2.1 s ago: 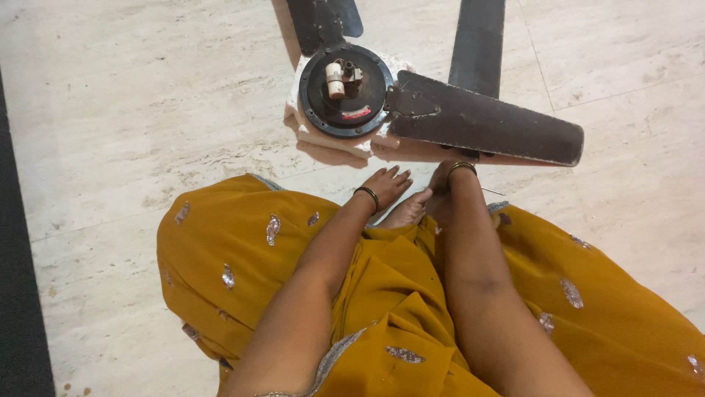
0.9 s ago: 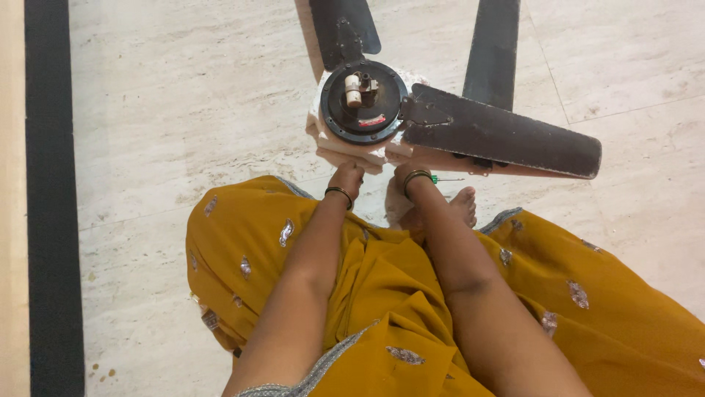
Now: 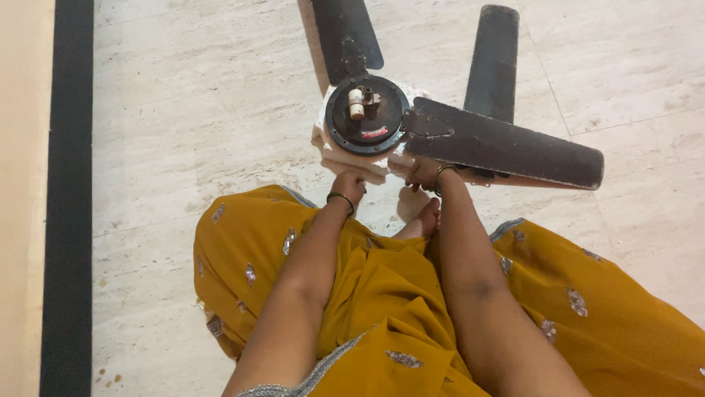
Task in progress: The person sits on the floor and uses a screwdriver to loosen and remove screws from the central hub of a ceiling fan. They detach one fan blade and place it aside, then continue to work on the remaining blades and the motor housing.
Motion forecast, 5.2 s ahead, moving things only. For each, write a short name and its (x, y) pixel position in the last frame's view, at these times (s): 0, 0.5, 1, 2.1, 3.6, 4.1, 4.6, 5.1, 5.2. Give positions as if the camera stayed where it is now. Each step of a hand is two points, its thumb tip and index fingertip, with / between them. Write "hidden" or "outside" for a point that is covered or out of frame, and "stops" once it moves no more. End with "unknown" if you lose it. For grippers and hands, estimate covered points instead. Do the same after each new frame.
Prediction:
green-handled screwdriver: (454, 187) (458, 177) (458, 172) hidden (460, 142) (456, 145) (451, 150) (449, 147) (451, 141)
dark fan blade: (503, 146) (503, 146) (511, 145) (506, 162) (506, 151) (504, 148) (499, 155) (503, 161) (504, 159)
left hand: (363, 183)/(362, 181) (423, 176)/(420, 170) (427, 153)/(422, 156) (433, 170)/(427, 169) (421, 149)/(416, 152) (413, 152)/(404, 152) (404, 160)/(401, 143) (404, 153)/(404, 138) (406, 156)/(404, 138)
right hand: (408, 182)/(408, 186) (434, 157)/(432, 155) (442, 143)/(442, 140) (427, 138)/(426, 132) (412, 114)/(416, 111) (409, 115)/(413, 113) (404, 119)/(408, 116) stops

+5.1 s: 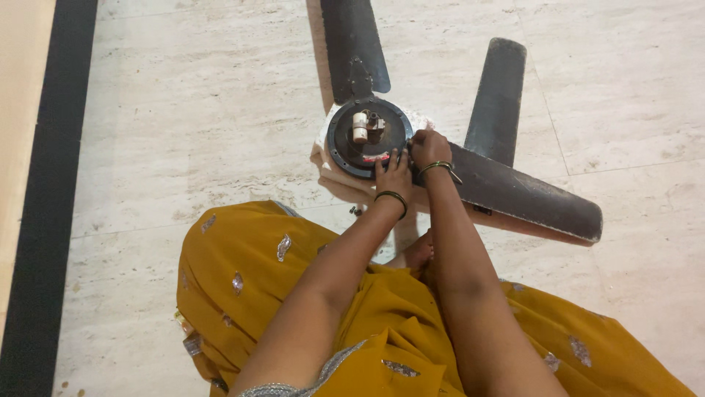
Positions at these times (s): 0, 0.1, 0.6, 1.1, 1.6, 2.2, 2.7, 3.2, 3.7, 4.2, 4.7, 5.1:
green-handled screwdriver: (452, 173) (454, 167) (451, 165) (451, 171) (458, 157) (466, 138) (447, 133) (443, 134) stops
right hand: (413, 141)/(413, 140) (411, 142)/(412, 140) (408, 143)/(410, 140) (410, 141)/(411, 137) (454, 120)/(456, 120) (478, 135)/(494, 124) (446, 128)/(467, 126) (440, 129)/(460, 126) (443, 130)/(459, 120) (440, 132)/(453, 120) (442, 132)/(454, 120) (438, 132)/(448, 122)

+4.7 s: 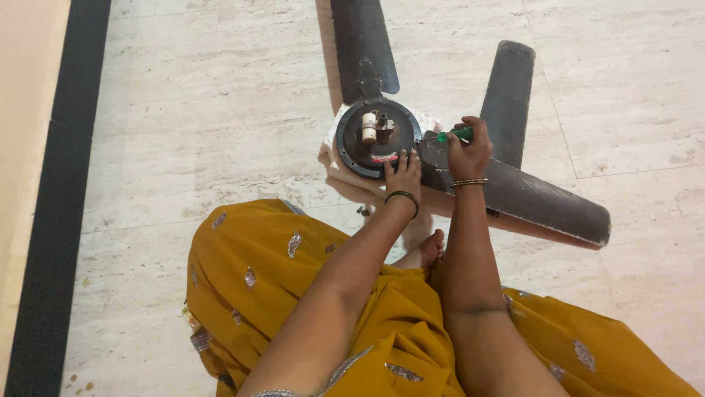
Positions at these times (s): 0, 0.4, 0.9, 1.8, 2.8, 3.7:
green-handled screwdriver: (451, 136) (447, 135) (434, 134) (428, 132) (440, 134) (432, 136)
right hand: (450, 133)/(463, 120) (446, 133)/(457, 123) (436, 127)/(446, 128) (428, 125)/(434, 121) (445, 129)/(450, 122) (436, 132)/(442, 127)

